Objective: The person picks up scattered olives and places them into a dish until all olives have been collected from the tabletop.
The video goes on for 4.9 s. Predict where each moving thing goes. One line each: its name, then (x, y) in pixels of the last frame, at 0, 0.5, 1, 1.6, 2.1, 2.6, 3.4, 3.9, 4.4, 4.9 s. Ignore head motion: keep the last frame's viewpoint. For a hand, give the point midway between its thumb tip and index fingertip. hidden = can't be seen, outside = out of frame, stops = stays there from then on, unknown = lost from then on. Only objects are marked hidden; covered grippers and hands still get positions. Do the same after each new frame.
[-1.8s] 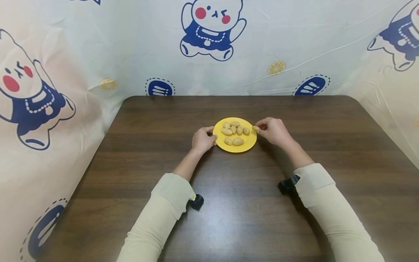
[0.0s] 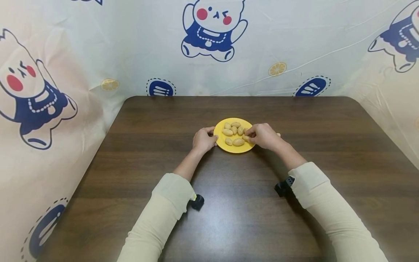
pale yellowish oval olive: (279, 135) (279, 135) (279, 135) (279, 135) (276, 137) (276, 139) (276, 138) (273, 135) (264, 133) (253, 132)
right hand: (241, 137) (243, 137) (251, 134) (267, 128) (271, 133) (271, 137) (272, 138) (269, 134) (259, 132) (248, 131)

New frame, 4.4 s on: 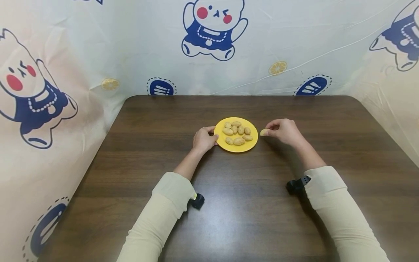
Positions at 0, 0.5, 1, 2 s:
pale yellowish oval olive: (264, 132) (254, 132) (243, 132) (236, 134)
right hand: (260, 132) (249, 130) (237, 131) (230, 134)

